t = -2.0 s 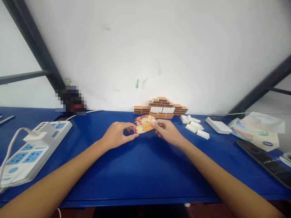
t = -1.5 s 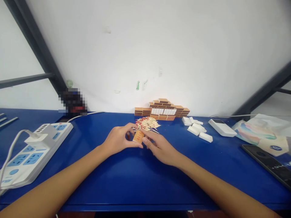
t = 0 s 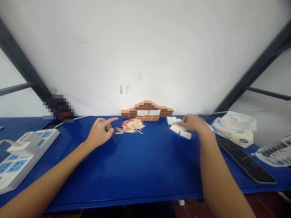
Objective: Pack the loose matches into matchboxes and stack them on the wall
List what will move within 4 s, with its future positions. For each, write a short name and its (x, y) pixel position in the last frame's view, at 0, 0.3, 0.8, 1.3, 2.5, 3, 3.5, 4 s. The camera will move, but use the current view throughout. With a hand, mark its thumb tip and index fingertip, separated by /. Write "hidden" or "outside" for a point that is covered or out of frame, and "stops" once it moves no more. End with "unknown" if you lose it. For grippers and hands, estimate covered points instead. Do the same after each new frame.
white matchbox tray: (176, 129) (176, 130) (127, 144) stops
small bunch of red-tipped matches: hidden hidden hidden hidden (136, 137) (129, 141) (126, 142) (126, 143)
left hand: (111, 128)/(118, 119) (107, 131)/(115, 127) (124, 149)/(122, 140) (125, 148)/(125, 143) (124, 147)/(124, 143) (125, 147)/(124, 143) (125, 147)/(124, 143) (126, 147)/(122, 144)
right hand: (177, 124)/(183, 125) (174, 128)/(178, 130) (126, 146)/(127, 147) (131, 133)/(134, 134) (137, 136)/(141, 138) (132, 140)/(133, 142) (133, 143)/(134, 142) (132, 142)/(131, 145)

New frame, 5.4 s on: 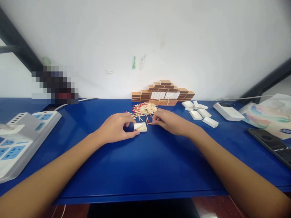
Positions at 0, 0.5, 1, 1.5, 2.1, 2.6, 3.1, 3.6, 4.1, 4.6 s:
white matchbox tray: (140, 127) (140, 127) (140, 127) (140, 127) (142, 130) (138, 123) (138, 123) (138, 122) (137, 121) (139, 124)
small bunch of red-tipped matches: (151, 124) (153, 123) (151, 124) (151, 123) (142, 130) hidden hidden hidden hidden hidden
left hand: (139, 132)/(136, 126) (138, 132)/(134, 126) (138, 132)/(135, 126) (138, 133)/(135, 127) (140, 133)/(136, 128) (136, 128)/(133, 122) (136, 128)/(133, 122) (136, 127)/(132, 122) (136, 126)/(133, 120) (137, 129)/(134, 123)
right hand: (154, 121)/(155, 124) (157, 123)/(160, 125) (153, 122)/(156, 125) (156, 122)/(157, 124) (148, 124)/(148, 124) (151, 116)/(148, 118) (152, 118)/(154, 120) (146, 119)/(150, 124) (156, 116)/(158, 120) (155, 116)/(158, 118)

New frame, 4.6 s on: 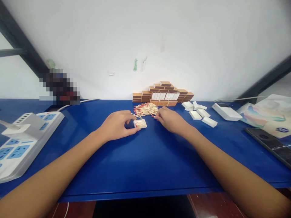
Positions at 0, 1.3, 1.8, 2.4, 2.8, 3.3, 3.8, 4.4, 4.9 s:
white matchbox tray: (140, 124) (144, 129) (143, 128) (143, 126) (143, 127) (144, 132) (144, 131) (143, 131) (139, 127)
left hand: (139, 129)/(136, 123) (143, 133)/(138, 129) (142, 133)/(138, 129) (141, 131)/(138, 126) (142, 132)/(138, 128) (143, 136)/(138, 131) (142, 135)/(138, 131) (140, 134)/(137, 130) (135, 133)/(133, 128)
right hand: (156, 117)/(158, 118) (146, 126)/(148, 127) (148, 126)/(149, 129) (157, 111)/(158, 113) (148, 123)/(147, 125) (147, 129)/(147, 130) (147, 129)/(148, 130) (147, 127)/(145, 129) (145, 120)/(146, 122)

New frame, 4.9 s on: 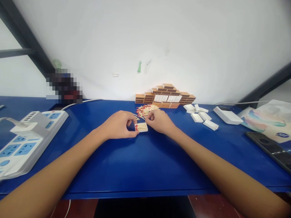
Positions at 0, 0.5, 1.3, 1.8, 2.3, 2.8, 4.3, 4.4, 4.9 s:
white matchbox tray: (141, 127) (142, 129) (149, 139) (150, 139) (153, 142) (154, 144) (143, 129) stops
left hand: (138, 133)/(136, 129) (139, 134)/(136, 130) (146, 145)/(143, 137) (146, 145)/(143, 138) (149, 148)/(146, 142) (150, 150)/(146, 144) (141, 134)/(137, 130) stops
right hand: (148, 121)/(149, 123) (149, 120)/(150, 122) (143, 118)/(148, 120) (147, 118)/(149, 120) (142, 116)/(143, 119) (135, 119)/(136, 119) (148, 128)/(148, 129) stops

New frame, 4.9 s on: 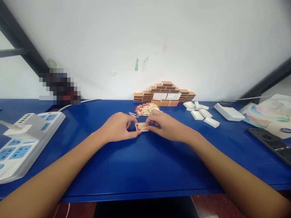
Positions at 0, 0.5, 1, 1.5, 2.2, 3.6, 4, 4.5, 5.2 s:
white matchbox tray: (142, 127) (143, 129) (143, 130) (153, 141) (152, 141) (152, 140) (147, 133) (146, 132) (145, 127)
small bunch of red-tipped matches: (132, 114) (132, 114) (132, 114) (132, 114) (127, 119) (129, 117) (142, 116) (145, 130) hidden
left hand: (140, 132)/(137, 128) (140, 134)/(138, 128) (141, 135)/(136, 130) (150, 148)/(148, 140) (149, 148)/(146, 140) (149, 147)/(146, 139) (144, 138)/(142, 132) (143, 137)/(140, 132) (143, 133)/(140, 127)
right hand: (148, 126)/(148, 128) (146, 128)/(147, 130) (145, 128)/(146, 130) (136, 118)/(138, 117) (128, 119)/(130, 118) (129, 118)/(133, 118) (144, 115)/(148, 119) (147, 129)/(149, 132) (158, 112)/(160, 114)

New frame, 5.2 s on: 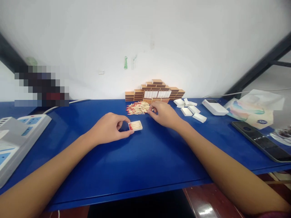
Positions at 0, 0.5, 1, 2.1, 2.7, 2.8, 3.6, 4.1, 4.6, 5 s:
white matchbox tray: (135, 126) (137, 129) (137, 130) (135, 127) (135, 127) (136, 128) (134, 125) (134, 125) (132, 119) (130, 117)
left hand: (134, 132)/(132, 127) (134, 135)/(132, 130) (135, 136)/(133, 130) (132, 132)/(130, 126) (132, 132)/(131, 127) (133, 134)/(131, 128) (132, 131)/(130, 126) (131, 129)/(129, 124) (131, 124)/(129, 118) (127, 121)/(124, 117)
right hand: (149, 111)/(151, 112) (151, 113)/(154, 115) (147, 112)/(148, 113) (142, 121)/(144, 124) (141, 127)/(142, 129) (140, 128)/(141, 130) (144, 122)/(146, 124) (138, 115)/(138, 117) (135, 116)/(136, 117) (150, 103)/(150, 103)

